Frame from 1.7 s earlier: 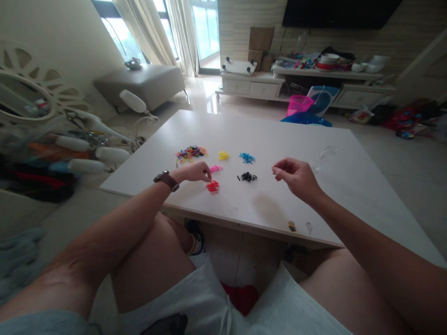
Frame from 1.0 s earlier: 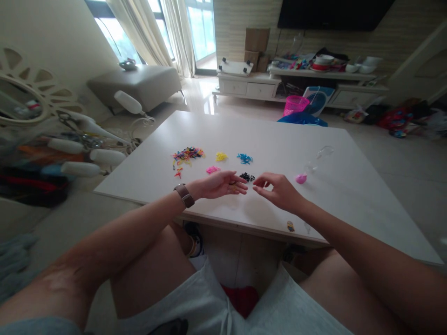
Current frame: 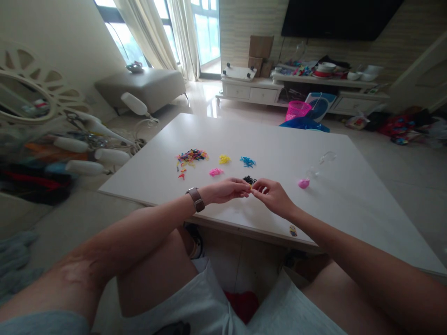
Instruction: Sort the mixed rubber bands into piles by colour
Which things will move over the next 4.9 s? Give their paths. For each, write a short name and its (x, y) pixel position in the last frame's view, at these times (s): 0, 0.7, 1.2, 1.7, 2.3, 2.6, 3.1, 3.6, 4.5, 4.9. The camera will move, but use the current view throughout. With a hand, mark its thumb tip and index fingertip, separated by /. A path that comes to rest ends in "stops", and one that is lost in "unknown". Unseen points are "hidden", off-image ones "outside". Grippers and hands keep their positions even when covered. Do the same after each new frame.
black rubber band: hidden hidden hidden hidden hidden hidden hidden (181, 168) (223, 177) (224, 173)
yellow rubber band: hidden hidden hidden hidden hidden hidden hidden (182, 167) (223, 177) (225, 173)
left hand: (252, 188)/(250, 189) (221, 151)/(221, 153) (259, 166)/(266, 182) (225, 148)/(228, 150) (177, 171)/(175, 167) (184, 173)/(181, 171) (186, 167)/(181, 169) (182, 170)/(180, 169) (226, 179)/(221, 176) (223, 177)/(222, 175)
right hand: (251, 190)/(252, 192) (258, 190)/(258, 192) (259, 188)/(254, 188) (263, 181)/(261, 182) (238, 164)/(238, 165) (229, 175)/(227, 176) (233, 174)/(230, 174) (232, 174)/(229, 175) (223, 178)/(224, 178) (228, 173)/(227, 175)

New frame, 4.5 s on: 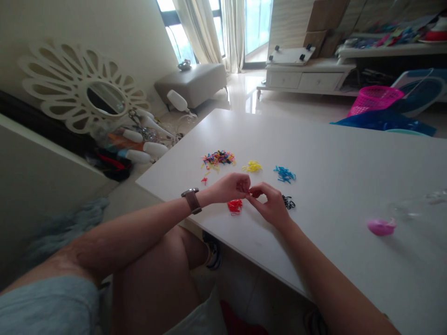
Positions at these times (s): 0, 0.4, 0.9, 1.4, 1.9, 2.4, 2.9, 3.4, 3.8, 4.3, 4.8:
black rubber band: (248, 194) (250, 189) (252, 189) (248, 192) (251, 188) (251, 188) (250, 187) (249, 185) (251, 185) (253, 183) (258, 185)
yellow rubber band: (248, 194) (251, 188) (254, 187) (250, 191) (251, 187) (251, 187) (252, 187) (250, 185) (252, 185) (255, 183) (259, 185)
red rubber band: (246, 194) (246, 189) (236, 196) hidden hidden hidden hidden hidden hidden hidden hidden
left hand: (252, 198)/(245, 191) (247, 193)/(247, 190) (238, 198)/(237, 197) (244, 196)/(246, 191) (253, 191)/(249, 192) (251, 189)/(249, 188) (251, 189)/(246, 187) (250, 188)/(246, 187) (251, 183)/(246, 183) (253, 184)/(250, 184) (258, 186)/(252, 184)
right hand: (248, 196)/(249, 195) (256, 189)/(253, 192) (257, 188)/(254, 188) (254, 191)/(251, 193) (253, 190)/(252, 192) (254, 189)/(253, 190) (254, 189)/(254, 190) (255, 188)/(255, 191) (263, 184)/(262, 188) (265, 183)/(264, 188) (268, 182)/(267, 186)

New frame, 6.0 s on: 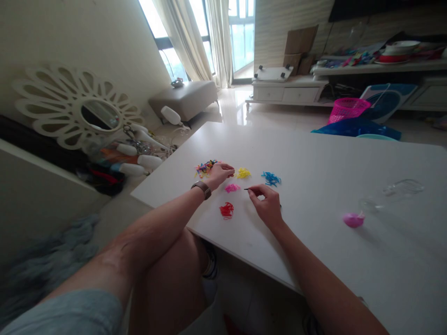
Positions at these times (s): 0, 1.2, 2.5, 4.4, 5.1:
left hand: (235, 171)/(234, 171) (195, 167)/(196, 165) (197, 176)/(196, 172) (202, 181)/(202, 178) (200, 171)/(200, 169)
right hand: (250, 191)/(248, 192) (279, 194)/(270, 190) (305, 203)/(299, 201) (302, 200)/(298, 202) (301, 200)/(298, 202)

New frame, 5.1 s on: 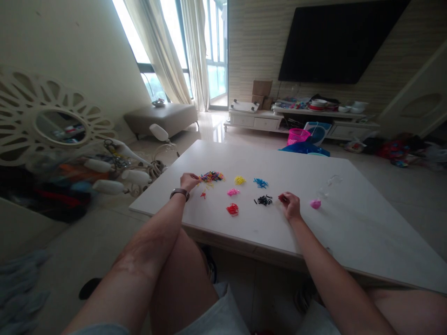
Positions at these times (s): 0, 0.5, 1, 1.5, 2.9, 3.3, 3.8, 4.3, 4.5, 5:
blue rubber band: hidden hidden hidden hidden (226, 177) (246, 191) (251, 197) stops
left hand: (200, 182)/(199, 180) (198, 186)/(198, 183) (198, 182)/(197, 180) (202, 182)/(200, 181) (225, 179)/(222, 178) (245, 194)/(242, 192) (249, 200)/(247, 199) (250, 198)/(252, 195) (248, 196)/(247, 195) (245, 192)/(241, 196)
right hand: (284, 194)/(282, 196) (284, 194)/(282, 197) (284, 194)/(282, 197) (284, 194)/(281, 196) (284, 194)/(281, 198) (254, 197)/(253, 194) (253, 199)/(253, 202) (259, 200)/(257, 203) stops

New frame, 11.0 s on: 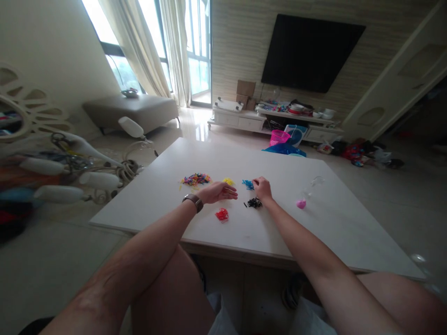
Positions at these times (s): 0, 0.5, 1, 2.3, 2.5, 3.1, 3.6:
yellow rubber band: hidden (226, 187) (228, 190) (235, 183) (236, 186) (233, 185) (224, 183)
left hand: (231, 188)/(235, 191) (227, 190)/(230, 186) (231, 193)/(231, 189) (234, 185)/(233, 186) (235, 188)/(233, 186) (230, 185)/(228, 187) (223, 183)/(222, 184)
right hand: (253, 180)/(252, 183) (228, 189)/(226, 188) (229, 193)/(227, 193) (240, 185)/(239, 187) (239, 185)/(237, 188) (238, 185)/(238, 188) (241, 183)/(240, 185)

